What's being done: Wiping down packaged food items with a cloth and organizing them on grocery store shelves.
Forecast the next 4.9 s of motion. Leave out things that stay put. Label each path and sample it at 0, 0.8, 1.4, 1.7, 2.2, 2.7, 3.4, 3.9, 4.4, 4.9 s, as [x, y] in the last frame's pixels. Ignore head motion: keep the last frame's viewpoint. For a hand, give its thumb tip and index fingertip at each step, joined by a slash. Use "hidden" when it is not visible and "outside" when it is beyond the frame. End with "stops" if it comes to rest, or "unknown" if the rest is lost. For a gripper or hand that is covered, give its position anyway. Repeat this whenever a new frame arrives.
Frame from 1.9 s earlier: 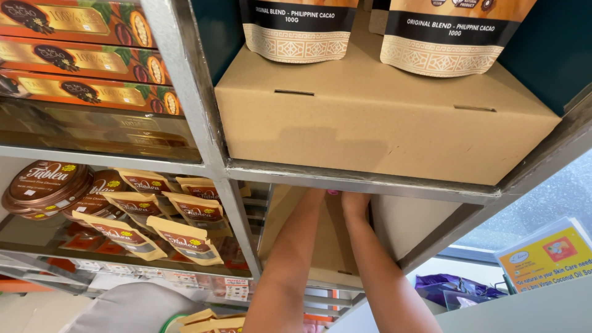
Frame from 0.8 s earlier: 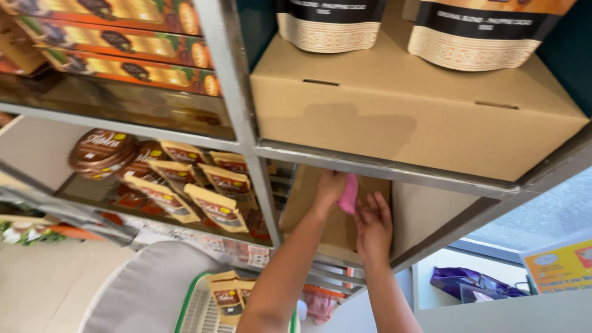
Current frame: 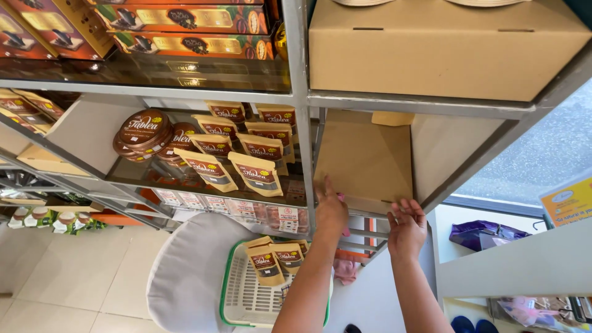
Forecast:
pink cloth: [341, 199] [332, 225] [278, 264] [265, 286] [253, 297] [248, 309] [261, 309] [276, 325] [297, 290] [378, 303]
brown Tablea pouch: [290, 257] [290, 257] [290, 257] [290, 257] [290, 257] [285, 254] [276, 284] [307, 297] [370, 302] [384, 318]
left hand: [340, 205]/[324, 176] [331, 217]/[324, 191] [272, 254]/[260, 235] [251, 269]/[266, 265] [249, 285]/[258, 284] [246, 297]/[252, 297] [256, 295]/[264, 288] [267, 296]/[285, 287] [288, 285]/[289, 259] [364, 319]/[380, 295]
right hand: [401, 214]/[411, 203] [389, 216]/[394, 210] [292, 251]/[283, 252] [269, 272]/[269, 262] [285, 257]/[289, 255] [293, 248]/[297, 245] [308, 272]/[308, 268] [318, 309]/[319, 292] [380, 310]/[371, 290] outside/[374, 310]

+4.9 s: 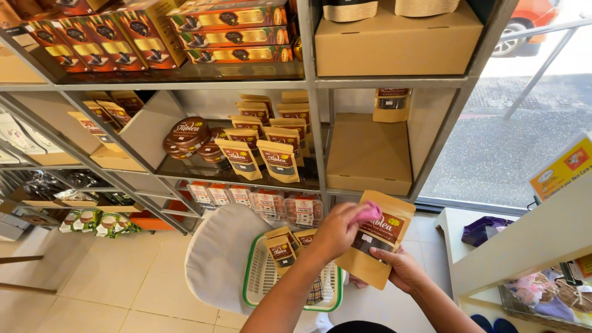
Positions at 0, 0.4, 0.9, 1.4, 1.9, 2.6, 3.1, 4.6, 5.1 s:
pink cloth: [367, 214] [384, 204] [391, 237] [335, 215] [345, 261] [345, 235] [348, 244] [339, 199] [369, 217]
brown Tablea pouch: [376, 239] [377, 240] [372, 238] [348, 236] [347, 225] [364, 227] [366, 223] [359, 242] [380, 223]
left hand: [358, 225]/[369, 208] [373, 220]/[385, 202] [377, 241]/[389, 234] [328, 232]/[339, 219] [332, 269]/[340, 266] [333, 258]/[345, 244] [345, 262]/[353, 251] [334, 227]/[344, 206] [362, 242]/[373, 224]
right hand: [374, 250]/[370, 237] [373, 253]/[371, 237] [370, 254]/[369, 239] [347, 248]/[346, 234] [358, 223]/[348, 224] [375, 220]/[368, 220] [377, 217]/[368, 218] [364, 231]/[340, 235] [388, 214]/[368, 207]

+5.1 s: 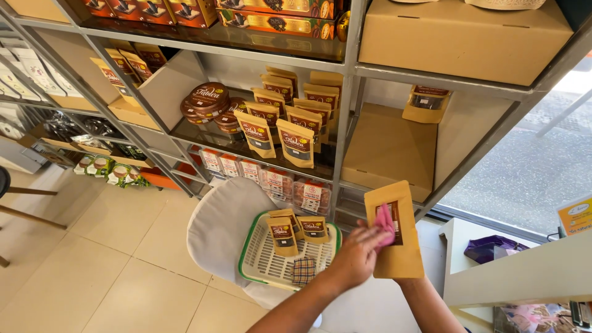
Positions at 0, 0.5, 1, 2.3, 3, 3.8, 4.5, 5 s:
pink cloth: [384, 224] [386, 259] [353, 269] [367, 146] [367, 113] [371, 114] [375, 114] [326, 195]
brown Tablea pouch: [394, 231] [430, 212] [391, 242] [392, 120] [376, 94] [376, 101] [373, 94] [373, 94]
left hand: [371, 249]/[386, 232] [383, 256]/[385, 240] [351, 247]/[357, 240] [366, 145]/[368, 140] [366, 112]/[362, 99] [371, 109]/[369, 100] [375, 118]/[370, 105] [327, 189]/[324, 182]
right hand: [403, 223]/[382, 210] [448, 210]/[426, 191] [424, 236]/[417, 228] [410, 131]/[411, 130] [396, 85]/[399, 80] [387, 106]/[388, 104] [385, 112]/[387, 109] [337, 196]/[335, 188]

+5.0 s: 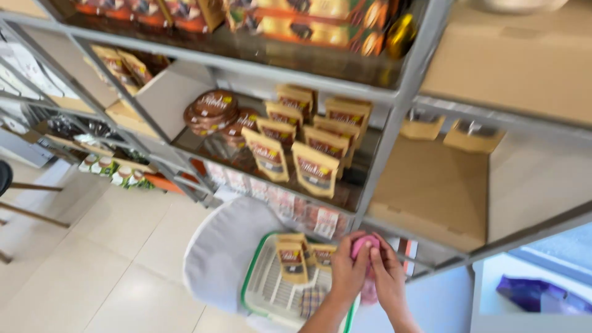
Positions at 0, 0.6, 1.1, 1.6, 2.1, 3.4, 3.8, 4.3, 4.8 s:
pink cloth: [364, 247] [305, 328] outside outside outside outside outside outside outside
brown Tablea pouch: [324, 256] [324, 256] [323, 258] [319, 279] outside outside outside outside outside
left hand: [369, 243]/[364, 232] [302, 315]/[310, 312] [272, 328]/[278, 328] [277, 328]/[280, 322] outside outside outside outside outside
right hand: [377, 248]/[374, 234] [319, 313]/[323, 305] [334, 257]/[340, 239] [334, 280]/[337, 278] [335, 332]/[334, 331] outside outside outside outside

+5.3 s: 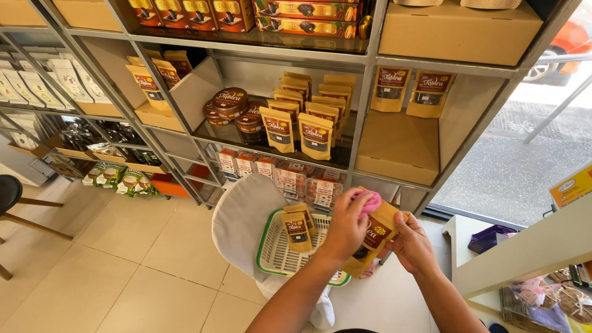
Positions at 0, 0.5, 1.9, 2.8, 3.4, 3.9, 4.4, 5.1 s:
pink cloth: [369, 201] [333, 219] [384, 181] [355, 225] [332, 238] [367, 221] [395, 187] [390, 134]
brown Tablea pouch: [372, 238] [375, 228] [390, 233] [384, 207] [387, 207] [412, 182] [424, 154] [408, 123]
left hand: [365, 216]/[372, 195] [332, 217]/[333, 204] [375, 193]/[385, 174] [356, 231]/[364, 216] [336, 232]/[344, 223] [370, 212]/[374, 207] [397, 173]/[401, 173] [390, 127]/[386, 118]
right hand: [402, 213]/[393, 217] [417, 203]/[408, 204] [406, 223]/[364, 228] [400, 206]/[367, 201] [389, 217]/[385, 209] [416, 192]/[423, 183] [433, 157]/[438, 149] [415, 123]/[422, 117]

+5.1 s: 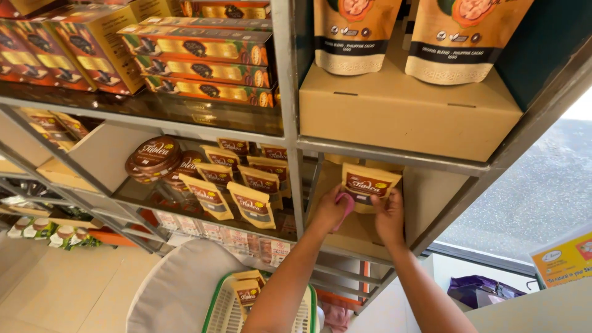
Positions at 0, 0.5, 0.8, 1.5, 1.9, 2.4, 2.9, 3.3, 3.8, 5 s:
pink cloth: [345, 205] [350, 186] [353, 186] [361, 184] [360, 184] [363, 183] [349, 208] [289, 267] outside outside
brown Tablea pouch: [368, 187] [365, 178] [369, 181] [378, 182] [377, 183] [378, 182] [382, 170] [382, 170] [382, 170] hidden
left hand: [345, 197]/[340, 183] [346, 171]/[346, 170] [348, 170]/[350, 171] [357, 170]/[357, 168] [355, 165]/[351, 161] [360, 165]/[357, 160] [349, 207]/[347, 189] [289, 279]/[282, 255] [215, 331]/[219, 322] outside
right hand: [374, 195]/[382, 186] [376, 176]/[388, 163] [379, 187]/[388, 174] [381, 186]/[393, 172] [378, 184]/[392, 173] [378, 185]/[390, 174] [360, 201]/[359, 192] [296, 266]/[294, 251] [249, 305]/[248, 296] [251, 287]/[256, 285]

